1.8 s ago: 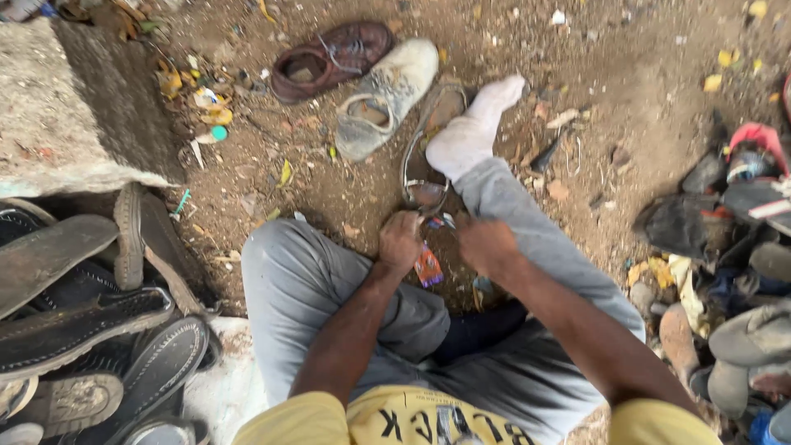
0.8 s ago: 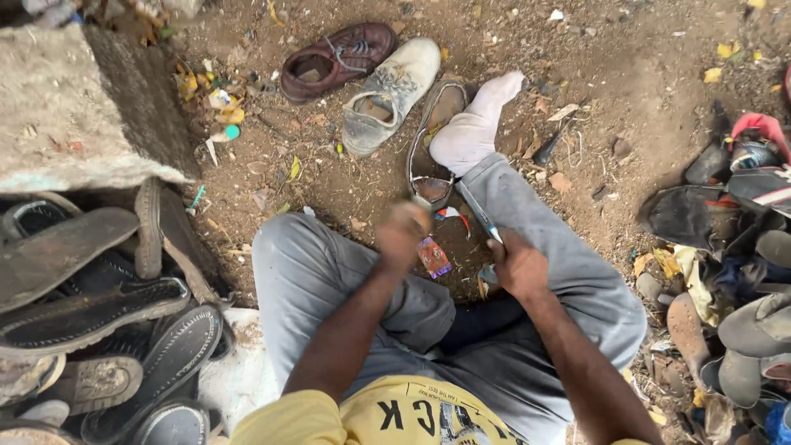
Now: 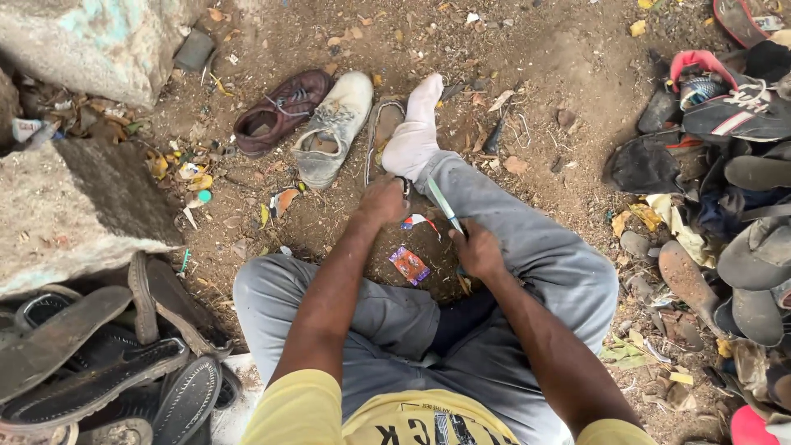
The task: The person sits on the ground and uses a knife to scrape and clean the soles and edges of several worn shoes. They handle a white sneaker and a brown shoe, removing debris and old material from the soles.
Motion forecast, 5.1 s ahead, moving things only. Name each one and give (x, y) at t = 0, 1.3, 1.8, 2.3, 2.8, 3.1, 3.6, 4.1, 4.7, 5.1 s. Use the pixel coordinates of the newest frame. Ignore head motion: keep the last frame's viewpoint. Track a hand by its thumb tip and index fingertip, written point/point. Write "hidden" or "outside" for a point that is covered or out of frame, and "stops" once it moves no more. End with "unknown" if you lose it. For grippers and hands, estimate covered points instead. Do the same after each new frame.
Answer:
blue-handled knife: (450, 214) (420, 196) (396, 176) (413, 187) (416, 195) (401, 188) (407, 198) (412, 232) (408, 222) (402, 216)
left hand: (405, 205)/(397, 192) (403, 215)/(395, 200) (408, 197)/(395, 205) (403, 199)/(393, 203) (402, 201)/(392, 202) (403, 202)/(392, 203) (403, 202)/(394, 200) (410, 199)/(409, 189) (406, 204)/(410, 196) (399, 190)/(404, 190)
right hand: (453, 230)/(458, 225) (432, 213)/(436, 202) (413, 195)/(413, 185) (431, 208)/(432, 194) (432, 218)/(432, 199) (423, 208)/(422, 198) (421, 229)/(424, 212) (404, 239)/(412, 241) (405, 226)/(405, 224) (401, 233)/(403, 235)

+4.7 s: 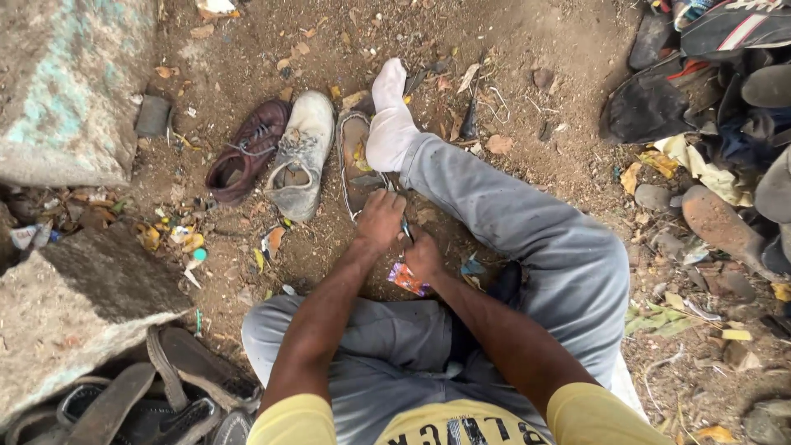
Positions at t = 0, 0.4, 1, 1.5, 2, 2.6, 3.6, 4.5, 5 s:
worn shoe sole: (360, 166) (357, 160) (358, 164) (352, 170) (352, 170) (352, 170) (352, 170) (353, 181) (359, 179)
blue-handled knife: (405, 229) (396, 225) (389, 250) (405, 214) (375, 213) (394, 241) (396, 240) (376, 236) (382, 241)
left hand: (398, 212)/(400, 203) (385, 201)/(390, 200) (382, 241)/(391, 223) (370, 235)/(371, 231) (363, 231)/(358, 232) (362, 254)/(356, 254) (342, 246)/(335, 239) (372, 247)/(370, 246) (376, 246)/(378, 250)
right hand: (403, 234)/(403, 232) (398, 243)/(402, 244) (389, 261)/(390, 257) (403, 231)/(405, 232) (382, 231)/(384, 222) (399, 251)/(399, 236) (413, 268)/(408, 247) (398, 247)/(397, 239) (414, 251)/(405, 230)

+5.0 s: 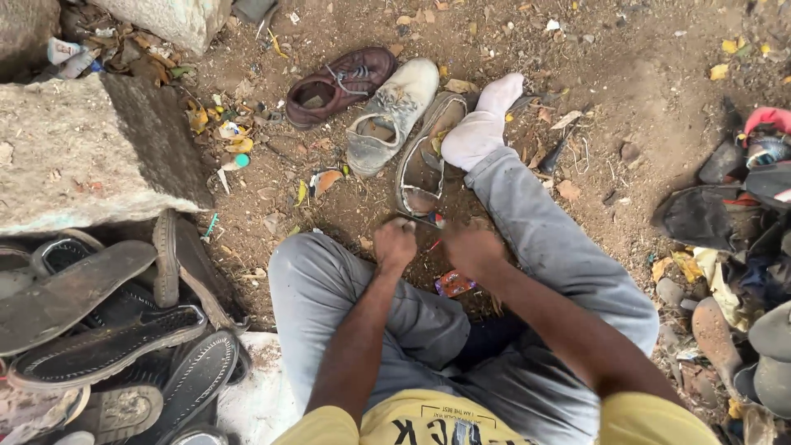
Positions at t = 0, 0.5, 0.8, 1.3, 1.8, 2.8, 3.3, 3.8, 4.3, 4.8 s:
worn shoe sole: (428, 155) (421, 150) (429, 154) (429, 157) (429, 157) (452, 149) (465, 165) (466, 161) (461, 166) (461, 168)
blue-handled knife: (426, 222) (418, 220) (413, 219) (403, 217) (457, 244) (477, 238) (491, 222) (494, 230) (498, 213) (496, 262)
left hand: (411, 223)/(409, 227) (402, 218)/(406, 224) (405, 224)/(408, 229) (413, 232)/(411, 231) (391, 210)/(376, 195) (462, 199)/(453, 188) (468, 227)/(460, 210) (482, 213)/(468, 211) (465, 195)/(461, 193) (457, 207)/(456, 211)
right hand: (455, 245)/(452, 222) (442, 241)/(441, 226) (440, 243)/(435, 219) (423, 242)/(425, 224) (471, 267)/(472, 248) (494, 267)/(497, 253) (499, 239)/(509, 236) (493, 248)/(505, 246) (466, 232)/(483, 204) (459, 240)/(463, 219)

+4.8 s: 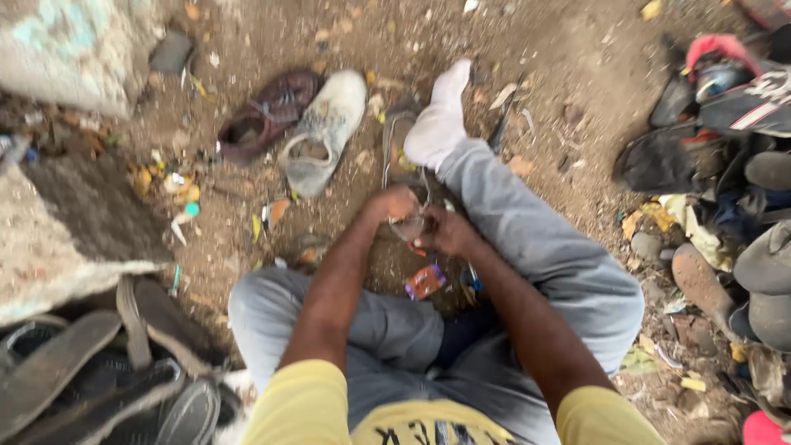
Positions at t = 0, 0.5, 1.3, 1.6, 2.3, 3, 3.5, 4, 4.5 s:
worn shoe sole: (404, 173) (398, 171) (383, 160) (376, 162) stops
black-handled screwdriver: (498, 131) (498, 131) (502, 127) (471, 154) (422, 211) (422, 209) (410, 184) (397, 233) (371, 243)
left hand: (414, 210)/(416, 214) (405, 230)/(394, 214) (377, 214)/(349, 192) (370, 220)/(338, 194) (367, 220)/(333, 191) (368, 221)/(333, 192) (367, 220)/(333, 192) (369, 220)/(334, 191) (367, 214)/(331, 187)
right hand: (416, 245)/(417, 224) (424, 211)/(414, 202) (489, 139)/(513, 137) (476, 157)/(471, 152) (433, 215)/(438, 213) (431, 214)/(437, 212) (411, 183)/(416, 187) (400, 238)/(408, 238) (372, 251)/(364, 264)

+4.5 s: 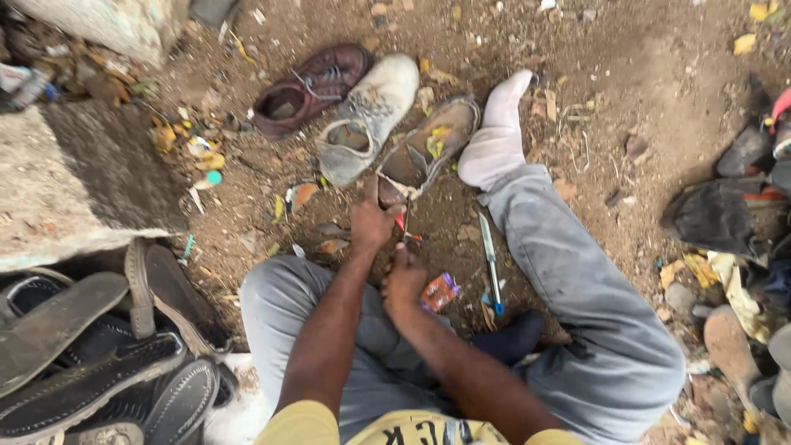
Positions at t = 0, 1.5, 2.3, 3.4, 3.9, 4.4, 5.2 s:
worn shoe sole: (424, 152) (433, 153) (431, 154) (438, 145) (444, 149) (440, 151) (441, 162)
black-handled screwdriver: (404, 240) (430, 228) (439, 228) (437, 226) (422, 190) (410, 195) (423, 227)
brown insole: (428, 148) (428, 148) (428, 148) (428, 148) (428, 148) (438, 148) (443, 143)
left hand: (405, 208)/(373, 173) (409, 211)/(375, 178) (409, 210)/(377, 176) (407, 200)/(404, 165) (405, 179)/(405, 167) (405, 166)/(399, 172) (440, 159)/(415, 158)
right hand: (401, 246)/(390, 258) (437, 239)/(444, 251) (447, 243)/(449, 259) (440, 241)/(442, 257) (410, 215)/(421, 195) (402, 208)/(417, 201) (412, 220)/(429, 223)

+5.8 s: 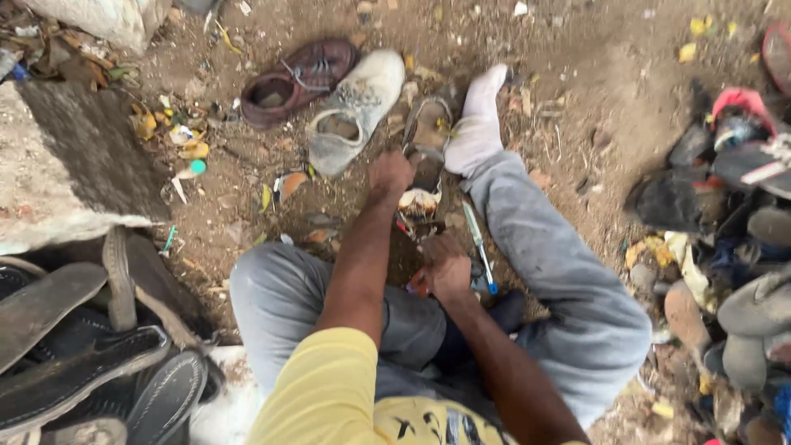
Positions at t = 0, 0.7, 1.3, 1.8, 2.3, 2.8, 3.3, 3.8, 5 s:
worn shoe sole: (424, 167) (427, 153) (438, 151) (431, 173) (435, 151) (422, 143) (423, 145) (424, 156) (420, 148)
blue-handled knife: (480, 246) (480, 246) (480, 246) (480, 246) (480, 246) (480, 246) (477, 216) (475, 209) (439, 220)
black-handled screwdriver: (414, 241) (474, 253) (474, 253) (474, 253) (474, 253) (474, 253) (474, 253) (474, 253) hidden
brown insole: (428, 143) (432, 122) (443, 146) (443, 148) (403, 216) outside (769, 201) stops
left hand: (422, 155)/(399, 156) (425, 141)/(403, 141) (458, 199)/(441, 185) (423, 143)/(418, 126) (387, 214)/(385, 188) (442, 206)/(429, 176) (441, 202)/(429, 186) (435, 208)/(434, 204) (427, 199)/(428, 196)
right hand: (425, 250)/(426, 243) (575, 279)/(571, 267) (636, 397)/(636, 387) (651, 387)/(660, 371) (405, 219)/(410, 183) (664, 222)/(684, 220) (479, 243)/(485, 235) (480, 241)/(490, 237) (446, 235)/(448, 236)

